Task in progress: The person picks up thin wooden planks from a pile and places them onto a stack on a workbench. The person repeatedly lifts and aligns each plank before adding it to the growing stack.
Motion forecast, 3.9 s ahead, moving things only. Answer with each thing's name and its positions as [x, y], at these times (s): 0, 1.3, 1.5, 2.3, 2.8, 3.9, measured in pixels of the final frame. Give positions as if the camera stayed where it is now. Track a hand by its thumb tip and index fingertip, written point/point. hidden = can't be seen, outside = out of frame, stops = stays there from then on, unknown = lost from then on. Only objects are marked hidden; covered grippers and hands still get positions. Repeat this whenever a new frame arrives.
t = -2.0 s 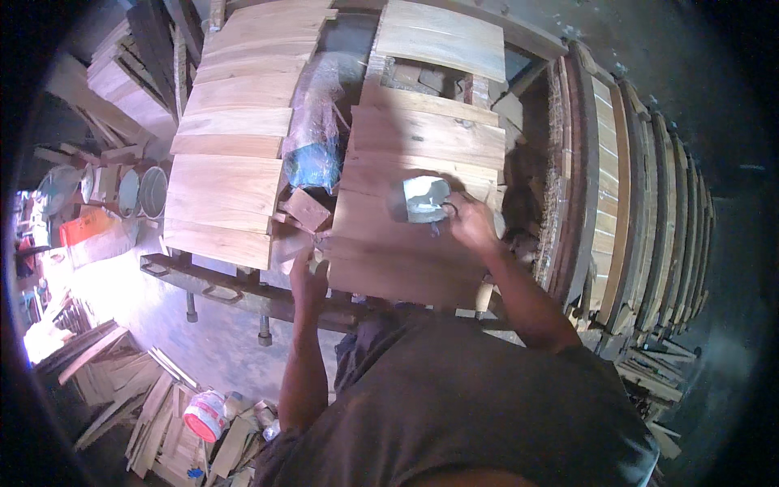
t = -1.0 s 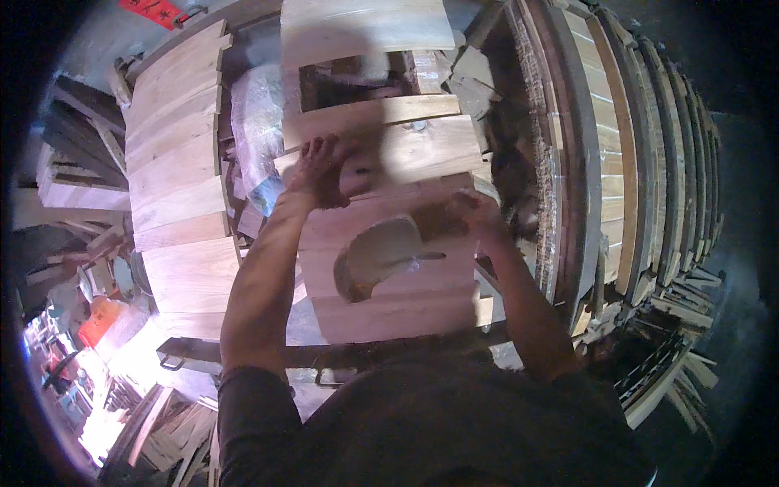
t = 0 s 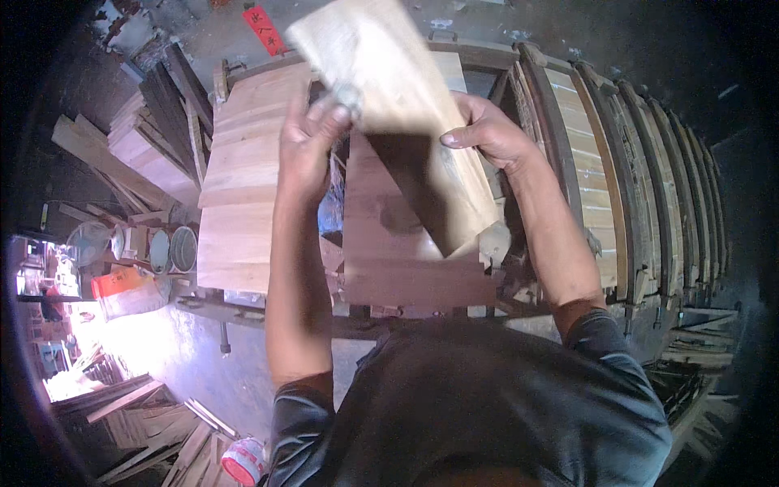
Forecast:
wide pale wooden plank with a dark knot: [402, 122] [413, 277] [408, 282] [408, 279] [400, 280] [397, 281]
glue brush: hidden [429, 208] [424, 206] [448, 206] [444, 242] [439, 260]
left hand: [340, 114]/[307, 87] [353, 297]/[350, 284] [353, 300]/[350, 284] [352, 297]/[349, 285] [356, 292]/[353, 283] [352, 292]/[353, 280]
right hand: [440, 147]/[424, 111] [438, 210]/[441, 202] [435, 202]/[439, 199] [468, 188]/[470, 194] [465, 232]/[460, 236] [454, 252]/[459, 250]

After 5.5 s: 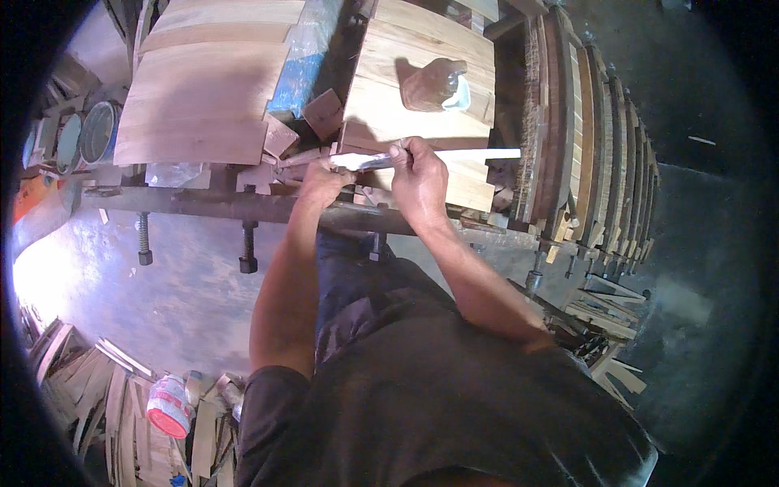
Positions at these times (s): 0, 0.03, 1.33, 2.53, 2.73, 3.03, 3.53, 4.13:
wide pale wooden plank with a dark knot: [433, 156] [435, 156] [433, 163] [477, 9] [458, 6] [443, 8] stops
glue brush: [365, 161] [360, 161] [505, 106] hidden hidden hidden hidden hidden
left hand: [358, 178]/[351, 167] [359, 179]/[351, 168] [352, 190]/[340, 166] outside outside [384, 16]/outside [387, 1]/outside [387, 5]/outside
right hand: [399, 151]/[403, 152] [400, 149]/[402, 153] [525, 108]/[522, 104] [520, 48]/[522, 44] [502, 39]/[501, 36] [488, 35]/[489, 36] stops

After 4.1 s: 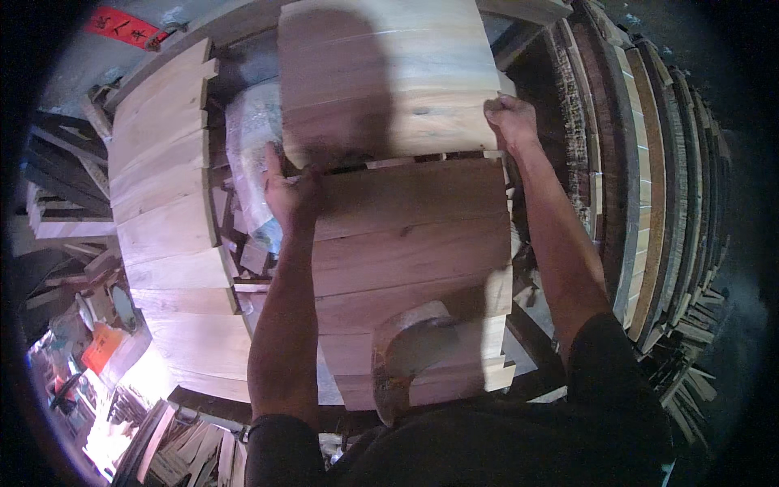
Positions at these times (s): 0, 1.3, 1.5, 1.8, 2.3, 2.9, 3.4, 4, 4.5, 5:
narrow pale wooden plank: [408, 190] [408, 190] [400, 192] [399, 214] [402, 266] [392, 249] [393, 296] [406, 295] [394, 270] [276, 365]
glue brush: hidden hidden hidden hidden hidden [437, 359] [415, 382] [395, 377] stops
cut-open plastic glue jug: [413, 352] [413, 352] [413, 352] [413, 352] [413, 352] [413, 352] [391, 393] [378, 405] stops
left hand: [314, 167]/[271, 146] [305, 185]/[272, 169] [313, 203]/[283, 184] [291, 240]/[257, 217] [310, 292]/[277, 264] [414, 390]/[365, 368] [391, 416]/[343, 403] [361, 445]/[319, 412] [314, 318]/[313, 305] [241, 417]/[222, 403]
right hand: [487, 111]/[490, 107] [512, 136]/[516, 141] [501, 163]/[500, 167] [510, 212]/[518, 194] [505, 259]/[507, 234] [492, 255]/[500, 222] [501, 294]/[499, 285] [492, 284]/[496, 267] [496, 233]/[493, 227] [420, 296]/[414, 253]

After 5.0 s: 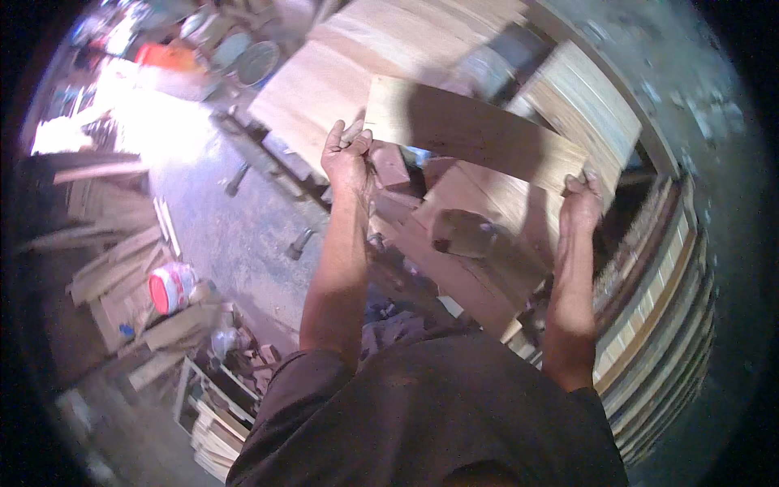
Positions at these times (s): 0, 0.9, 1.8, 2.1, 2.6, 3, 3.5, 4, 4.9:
narrow pale wooden plank: [475, 129] [284, 204] [445, 176] [477, 168] [507, 194] [504, 198] [508, 197] [509, 196] [508, 190]
glue brush: [487, 229] [487, 229] [487, 229] [487, 229] [487, 229] [492, 228] [487, 250] [495, 252] [471, 169]
left hand: [366, 134]/[341, 122] [205, 257]/[196, 238] [301, 221]/[278, 191] [368, 189]/[353, 150] [440, 163]/[439, 151] [443, 173]/[443, 161] [441, 173]/[442, 163] [442, 176]/[443, 165] [443, 180]/[448, 164]
right hand: [567, 179]/[578, 162] [464, 140]/[474, 93] [579, 183]/[578, 147] [579, 195]/[584, 170] [558, 248]/[565, 238] [491, 242]/[491, 225] [486, 255]/[493, 251] [510, 242]/[514, 254] [500, 164]/[500, 180]

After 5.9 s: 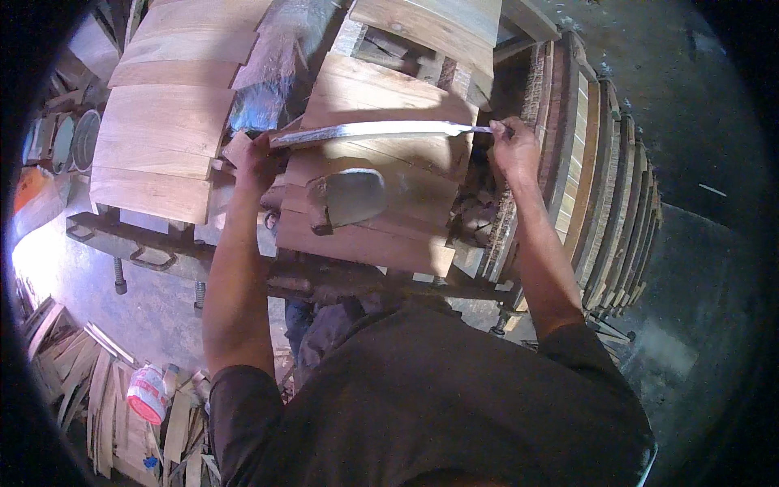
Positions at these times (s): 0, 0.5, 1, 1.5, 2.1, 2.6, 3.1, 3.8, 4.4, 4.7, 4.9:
narrow pale wooden plank: [371, 133] [370, 132] [380, 131] [363, 130] [370, 131] [391, 109] [421, 55] [416, 55] stops
glue brush: [467, 129] [480, 123] [305, 129] [346, 124] [401, 192] [371, 220] stops
left hand: [290, 154]/[284, 139] [290, 154]/[288, 139] [294, 153]/[293, 131] [293, 152]/[296, 136] [287, 154]/[287, 138] [294, 120]/[295, 106] [354, 48]/[345, 39] [348, 61]/[331, 31] [352, 63]/[330, 32] [340, 62]/[319, 41] [328, 70]/[315, 63]
right hand: [494, 123]/[502, 126] [504, 124]/[509, 122] [332, 118]/[336, 113] [380, 125]/[384, 118] [428, 195]/[429, 182] [455, 143]/[463, 131] [479, 92]/[483, 95] [465, 100]/[475, 106] [466, 102]/[476, 105] [471, 105]/[472, 109] [470, 122]/[469, 128]

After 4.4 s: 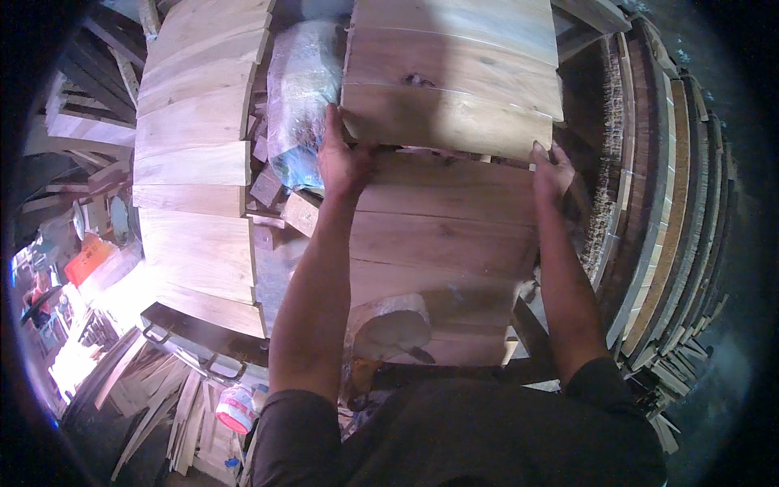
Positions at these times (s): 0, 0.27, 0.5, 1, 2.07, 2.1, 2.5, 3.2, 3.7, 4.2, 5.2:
narrow pale wooden plank: [446, 187] [446, 187] [440, 186] [421, 259] [423, 240] stops
glue brush: [416, 353] [416, 353] [416, 353] [416, 353] [414, 342] [412, 344] [418, 327] [444, 325] [314, 310] [399, 299] [549, 282]
left hand: [372, 142]/[331, 107] [358, 143]/[325, 119] [346, 159]/[331, 144] [309, 253]/[283, 223] [326, 358]/[312, 339] [330, 363]/[316, 345] [346, 376]/[335, 363] [351, 364]/[344, 350] [355, 360]/[346, 346] [351, 363]/[343, 350] [347, 358]/[338, 344]
right hand: [533, 145]/[545, 143] [538, 152]/[541, 153] [539, 174]/[540, 178] [540, 241]/[547, 223] [423, 338]/[413, 328] [422, 337]/[412, 327] [430, 313]/[428, 305] [492, 299]/[483, 302] [336, 278]/[346, 265] [433, 270]/[441, 257] [597, 275]/[599, 269]

